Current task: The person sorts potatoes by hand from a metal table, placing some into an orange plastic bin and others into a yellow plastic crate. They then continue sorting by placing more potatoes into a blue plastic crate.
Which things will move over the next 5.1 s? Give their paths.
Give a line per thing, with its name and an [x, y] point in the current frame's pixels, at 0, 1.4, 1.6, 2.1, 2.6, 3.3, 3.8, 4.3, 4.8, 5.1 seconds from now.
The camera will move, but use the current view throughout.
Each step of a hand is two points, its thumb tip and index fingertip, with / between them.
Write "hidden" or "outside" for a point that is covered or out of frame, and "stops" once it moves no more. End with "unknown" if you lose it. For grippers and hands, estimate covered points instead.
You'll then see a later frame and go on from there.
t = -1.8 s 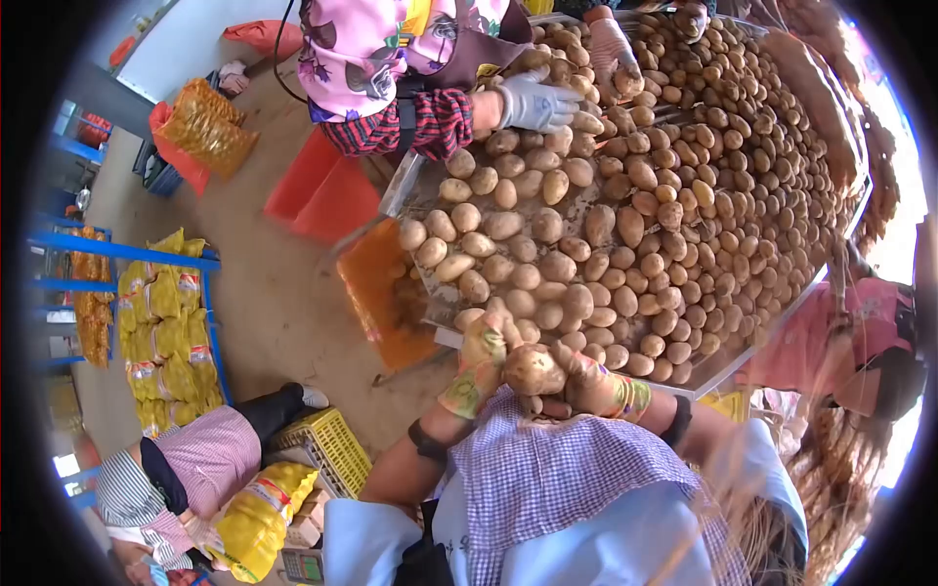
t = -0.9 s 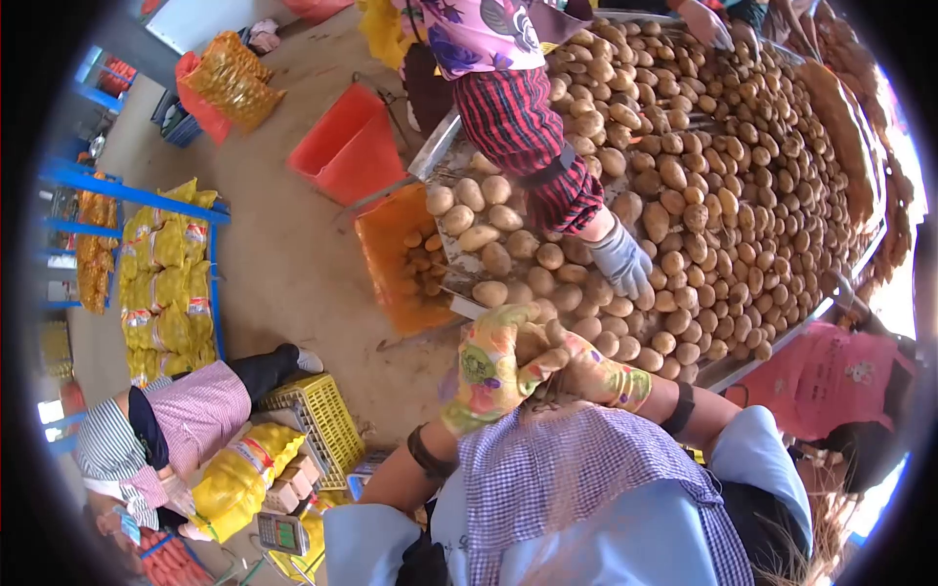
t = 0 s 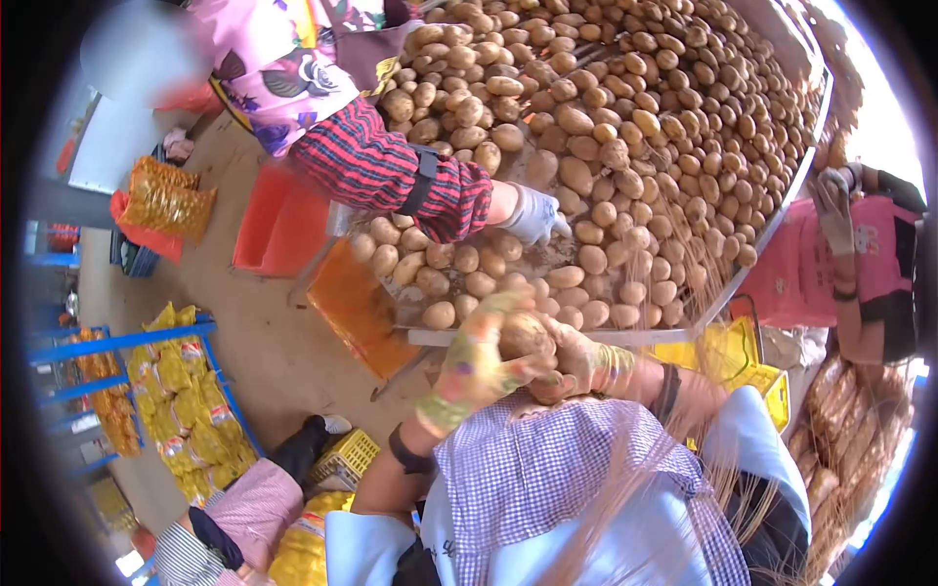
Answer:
large round brown potato: [526, 340] [633, 349] [685, 348] [717, 367] [710, 354] [727, 377] [725, 390] [747, 403] [775, 404] [751, 376]
left hand: [538, 349]/[518, 293] [617, 274]/[616, 301] [653, 333]/[653, 331] [717, 394]/[740, 337] [719, 302]/[706, 328] [737, 364]/[729, 349] [745, 368]/[747, 359] [754, 320]/[737, 352] [741, 360]/[745, 349] [723, 329]/[725, 328]
right hand: [531, 337]/[501, 333] [676, 351]/[622, 320] [703, 367]/[697, 312] [691, 378]/[734, 347] [687, 373]/[732, 341] [742, 386]/[735, 372] [747, 401]/[716, 377] [758, 422]/[745, 387] [781, 411]/[779, 400] [757, 393]/[747, 378]

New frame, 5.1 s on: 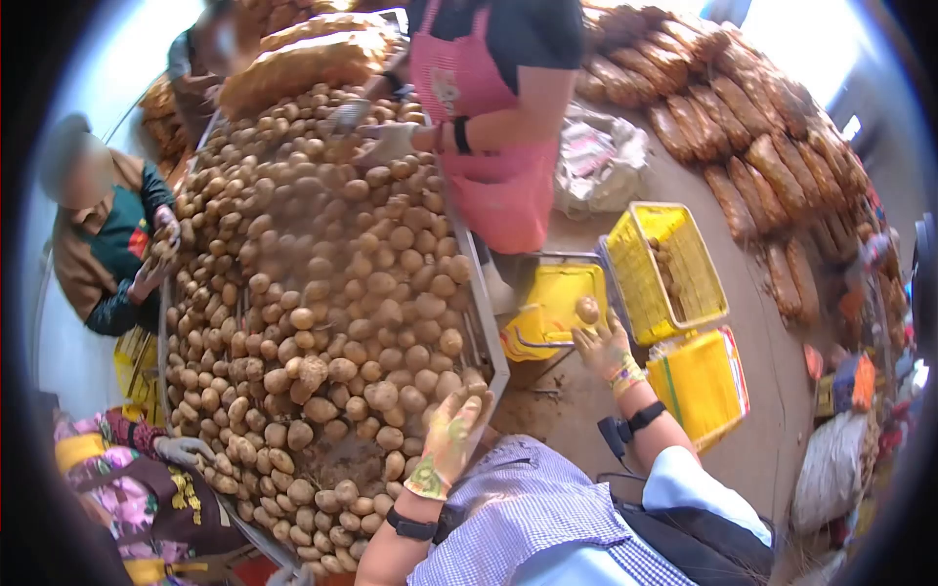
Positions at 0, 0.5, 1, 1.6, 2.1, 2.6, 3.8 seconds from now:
small brown potato: hidden hidden hidden hidden [349, 371] [616, 343] hidden
left hand: [473, 402]/[481, 390] [354, 481]/[363, 468] [348, 507]/[355, 498] [342, 492]/[350, 483] [342, 479]/[350, 468] [394, 460]/[402, 454] [325, 522]/[335, 510]
right hand: [608, 312]/[588, 315] [450, 311]/[409, 302] [300, 362]/[300, 326] [371, 366]/[360, 323] [360, 382]/[353, 364] [634, 320]/[619, 327] [294, 408]/[292, 400]

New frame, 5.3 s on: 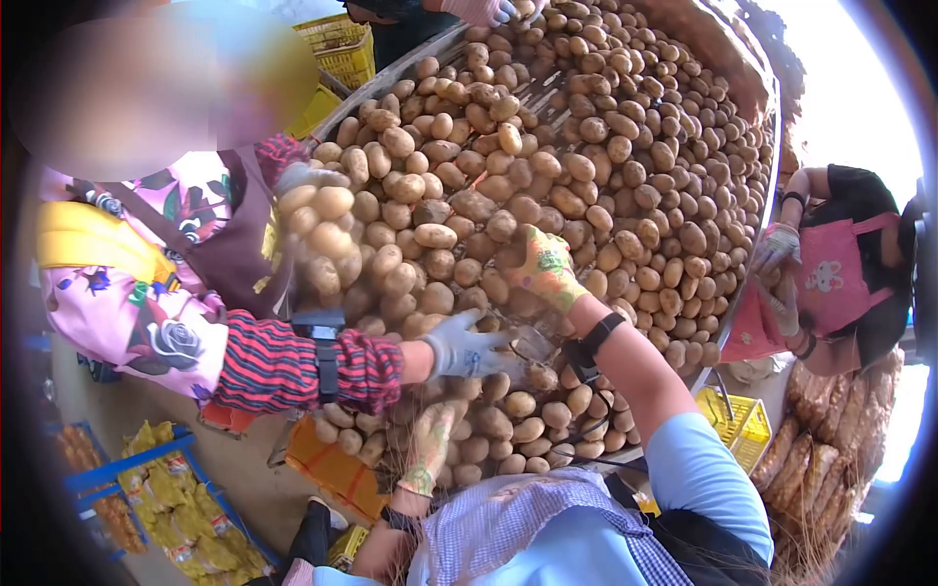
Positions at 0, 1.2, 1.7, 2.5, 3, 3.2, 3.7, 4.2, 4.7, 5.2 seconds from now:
large reddish-brown potato: [511, 252] [563, 505] [581, 522] [591, 539] [579, 522] [572, 522] [580, 519] [558, 518] [519, 534] hidden
left hand: [449, 411]/[457, 407] [561, 524]/[559, 471] [593, 552]/[577, 495] [602, 556]/[593, 514] [585, 525]/[580, 502] [559, 490]/[560, 485] [590, 500]/[579, 486] [557, 455]/[559, 444] [446, 473]/[465, 462] [315, 556]/[345, 534]
right hand: [511, 275]/[526, 227] [555, 528]/[572, 466] [601, 553]/[570, 491] [627, 564]/[594, 503] [611, 534]/[578, 490] [605, 543]/[573, 492] [556, 540]/[574, 489] [550, 540]/[574, 508] [537, 561]/[523, 503] [400, 524]/[375, 522]

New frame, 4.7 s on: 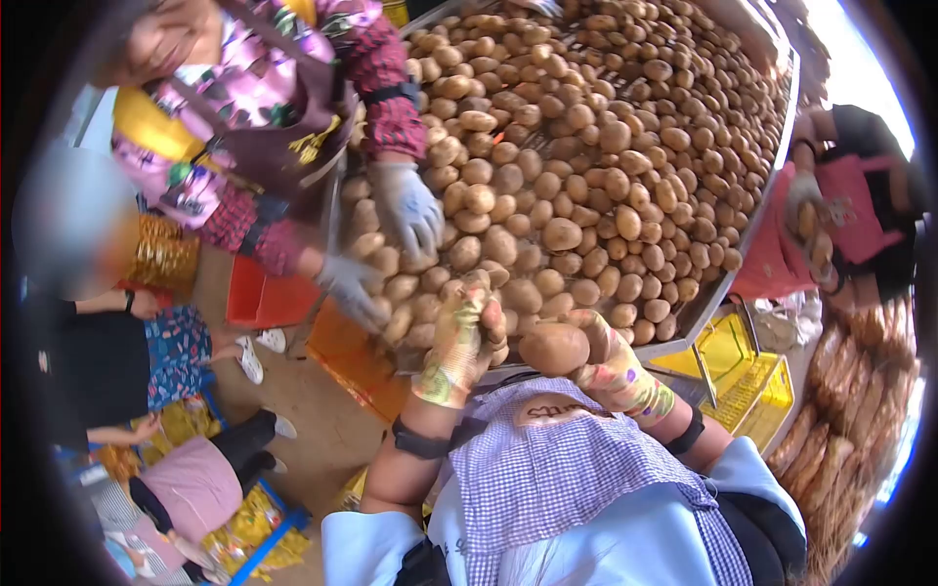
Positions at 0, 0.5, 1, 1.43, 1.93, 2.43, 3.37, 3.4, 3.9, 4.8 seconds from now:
left hand: [479, 282]/[499, 278] [317, 403]/[358, 363] [350, 468]/[367, 427] [380, 528]/[387, 476] [377, 546]/[376, 499] [376, 502]/[382, 466] [376, 343]/[381, 328] [370, 347]/[374, 331] [329, 354]/[349, 344] [351, 333]/[370, 327]
right hand: [576, 381]/[559, 316] [422, 353]/[394, 367] [361, 465]/[360, 423] [406, 503]/[408, 506] [365, 511]/[357, 505] [395, 512]/[383, 505] [395, 334]/[385, 298] [384, 329]/[375, 292] [388, 342]/[383, 311] [437, 351]/[458, 305]

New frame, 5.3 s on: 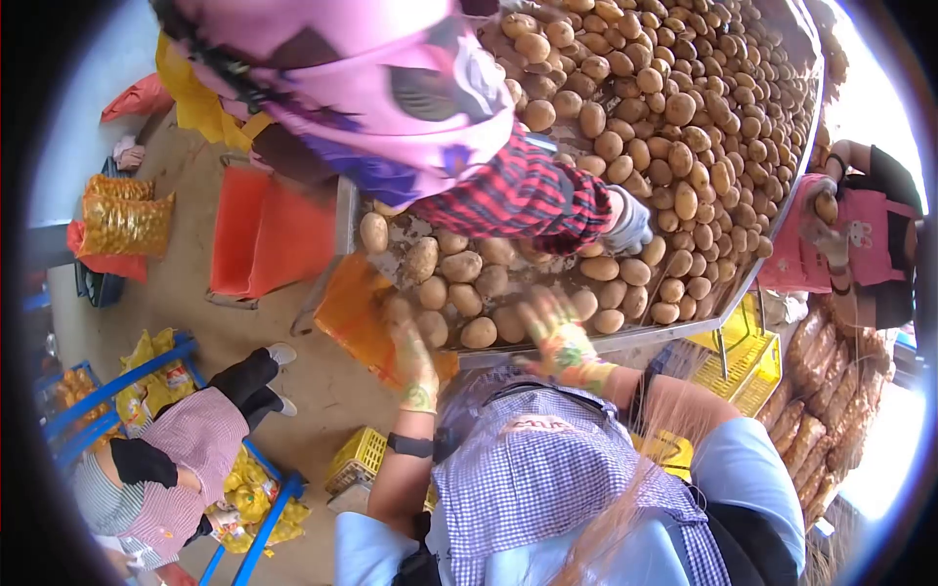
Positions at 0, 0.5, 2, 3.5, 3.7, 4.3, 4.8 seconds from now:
large oblong dirty potato: hidden [528, 209] [509, 298] hidden hidden hidden hidden
left hand: [406, 311]/[395, 305] [383, 323]/[402, 317] [536, 319]/[497, 264] [494, 305]/[469, 274] [472, 311]/[450, 288] [481, 327]/[475, 292] [383, 293]/[373, 281]
right hand: [515, 356]/[519, 300] [478, 300]/[482, 242] [548, 268]/[518, 261] [579, 236]/[576, 225] [648, 349]/[649, 343] [492, 295]/[485, 233] [472, 353]/[435, 307]

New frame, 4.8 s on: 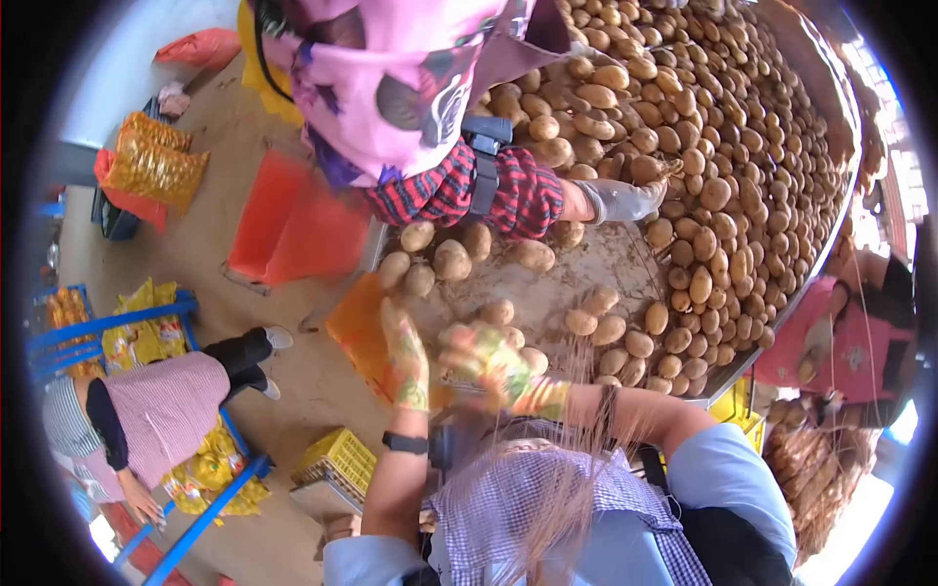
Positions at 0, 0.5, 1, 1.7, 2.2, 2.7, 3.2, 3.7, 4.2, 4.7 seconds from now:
oval tan potato: hidden hidden hidden [464, 401] [480, 414] [409, 392] hidden hidden hidden hidden
left hand: [399, 318]/[391, 302] [412, 329]/[388, 313] [392, 354]/[374, 342] [447, 371]/[461, 368] [466, 381]/[477, 360] [377, 361]/[403, 337] [370, 291]/[366, 280] [465, 354]/[466, 316] [528, 359]/[532, 325] [510, 359]/[504, 333]
right hand: [471, 392]/[446, 344] [469, 311]/[461, 261] [484, 343]/[478, 313] [594, 325]/[597, 281] [550, 308]/[552, 271] [592, 299]/[564, 284] [620, 341]/[627, 317] [631, 376]/[660, 341] [614, 361]/[629, 331] [572, 396]/[566, 371]

